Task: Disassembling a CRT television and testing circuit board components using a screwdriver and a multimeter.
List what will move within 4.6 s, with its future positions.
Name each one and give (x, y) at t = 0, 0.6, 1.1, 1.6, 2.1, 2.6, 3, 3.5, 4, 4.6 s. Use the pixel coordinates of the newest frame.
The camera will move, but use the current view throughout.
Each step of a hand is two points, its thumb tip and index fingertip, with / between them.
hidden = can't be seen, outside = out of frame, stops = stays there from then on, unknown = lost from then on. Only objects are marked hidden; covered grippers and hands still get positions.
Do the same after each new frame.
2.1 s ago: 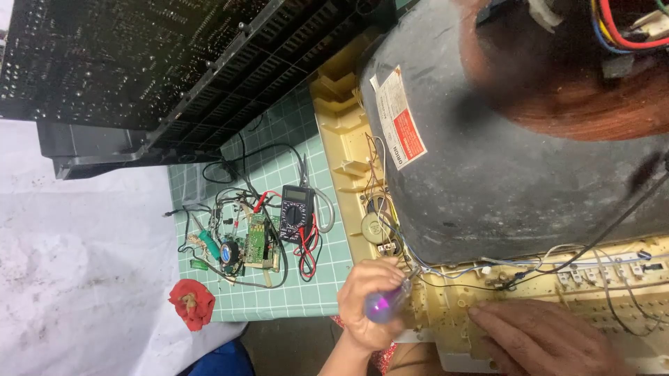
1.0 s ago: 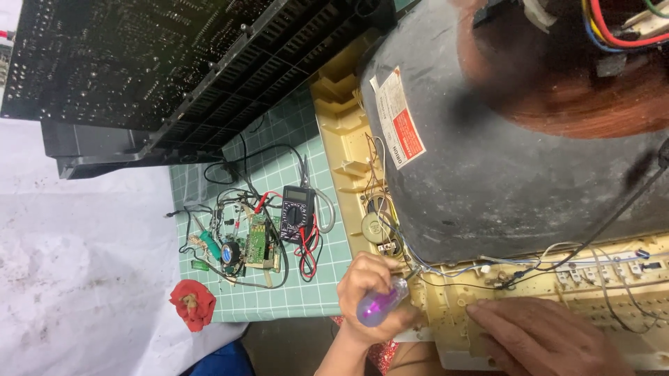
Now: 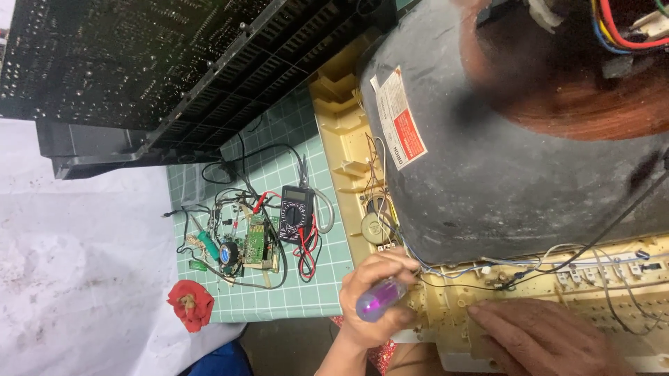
screwdriver with clear purple handle: (383, 298) (383, 300) (378, 299) (379, 300) (377, 294) (379, 302) (378, 296) (378, 292) (402, 291) (396, 285)
left hand: (410, 316)/(402, 270) (411, 323)/(390, 284) (404, 326)/(389, 257) (416, 308)/(379, 273) (399, 312)/(389, 269) (424, 313)/(390, 267) (396, 314)/(385, 260) (419, 303)/(401, 259) (409, 302)/(402, 253) (399, 297)/(397, 269)
right hand: (493, 345)/(475, 312) (493, 344)/(476, 311) (493, 345)/(475, 312) (492, 343)/(474, 313) (489, 340)/(473, 311) (494, 338)/(474, 308) (491, 340)/(475, 308) (494, 331)/(480, 303) (422, 304)/(402, 259) (389, 300)/(385, 263)

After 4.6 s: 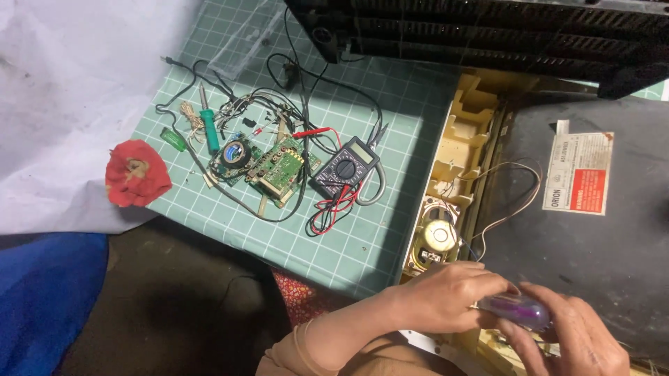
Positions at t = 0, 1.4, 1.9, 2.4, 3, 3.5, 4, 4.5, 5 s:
left hand: (503, 320)/(509, 294) (497, 336)/(513, 303) (500, 325)/(498, 292) (505, 337)/(499, 295) (494, 335)/(514, 298) (491, 340)/(520, 294) (498, 329)/(508, 313) (502, 323)/(499, 291) (490, 318)/(501, 297)
right hand: (503, 318)/(523, 286) (506, 327)/(533, 285) (503, 326)/(526, 283) (502, 331)/(520, 285) (515, 329)/(526, 285) (515, 332)/(522, 292) (509, 335)/(525, 287) (501, 323)/(533, 281) (498, 325)/(518, 288)

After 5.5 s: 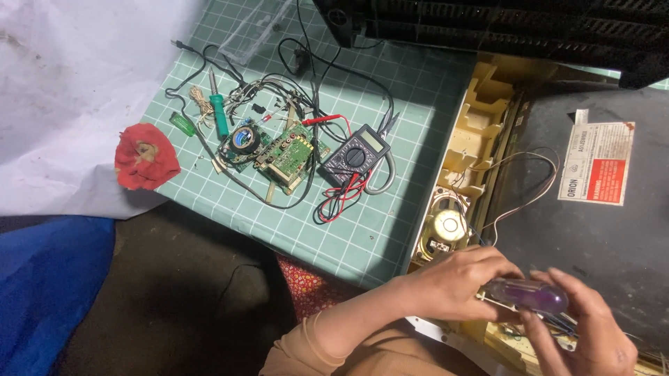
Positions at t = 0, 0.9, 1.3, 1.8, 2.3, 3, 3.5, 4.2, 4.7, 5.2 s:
left hand: (499, 316)/(516, 277) (513, 330)/(534, 295) (514, 320)/(511, 281) (508, 319)/(535, 272) (522, 316)/(512, 281) (508, 312)/(511, 295) (510, 314)/(513, 289) (508, 328)/(523, 290) (509, 326)/(539, 294) (509, 320)/(534, 287)
right hand: (524, 313)/(553, 271) (515, 315)/(564, 264) (518, 311)/(554, 267) (528, 311)/(554, 270) (517, 310)/(553, 283) (528, 317)/(540, 270) (516, 323)/(546, 266) (524, 317)/(537, 274) stops

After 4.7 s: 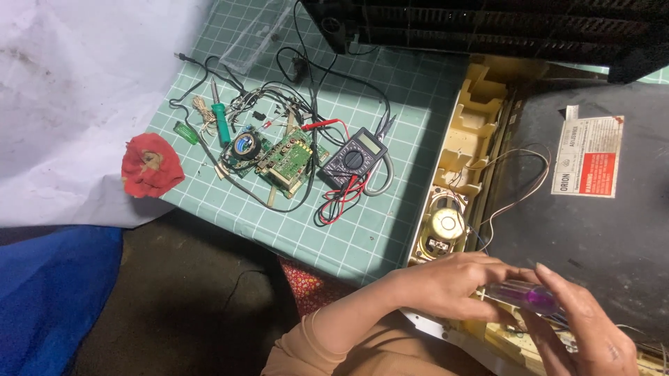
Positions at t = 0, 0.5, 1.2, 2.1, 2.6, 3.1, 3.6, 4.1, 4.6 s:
screwdriver with clear purple handle: (520, 296) (519, 293) (506, 291) (536, 302) (530, 302) (522, 297) (537, 303) (560, 337) (576, 357)
left hand: (506, 320)/(535, 287) (507, 314)/(531, 282) (509, 308)/(501, 277) (458, 286)/(459, 265) (455, 286)/(455, 265) (453, 288)/(454, 266) (452, 286)/(450, 274) (438, 279)/(450, 280) (445, 278)/(451, 282)
right hand: (524, 313)/(536, 266) (521, 307)/(534, 267) (498, 312)/(519, 270) (519, 305)/(565, 290) (517, 309)/(559, 287) (510, 305)/(548, 284) (523, 304)/(561, 289) (543, 354)/(579, 334) (555, 364)/(602, 353)

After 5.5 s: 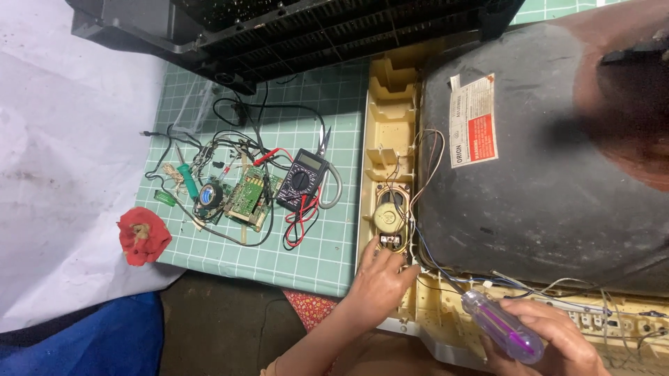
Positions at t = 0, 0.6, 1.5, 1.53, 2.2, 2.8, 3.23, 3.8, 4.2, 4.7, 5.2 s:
screwdriver with clear purple handle: (500, 324) (493, 315) (495, 310) (495, 310) (491, 306) (472, 303) (456, 303) (442, 307) (435, 294) (432, 291) (431, 302)
left hand: (399, 278)/(415, 268) (396, 282)/(415, 272) (392, 284)/(414, 268) (393, 286)/(415, 267) (417, 267)/(402, 258) (391, 271)/(406, 264) (403, 269)/(400, 265) (402, 273)/(399, 273) (406, 275)/(401, 272) (407, 279)/(402, 271) (410, 278)/(401, 266)
right hand: (481, 340)/(525, 314) (484, 329)/(509, 309) (488, 327)/(516, 302) (487, 327)/(515, 303) (481, 323)/(509, 297) (461, 313)/(498, 294) (447, 315)/(479, 297) (435, 320)/(466, 300) (429, 304)/(456, 284) (424, 304)/(446, 280) (422, 307)/(441, 291)

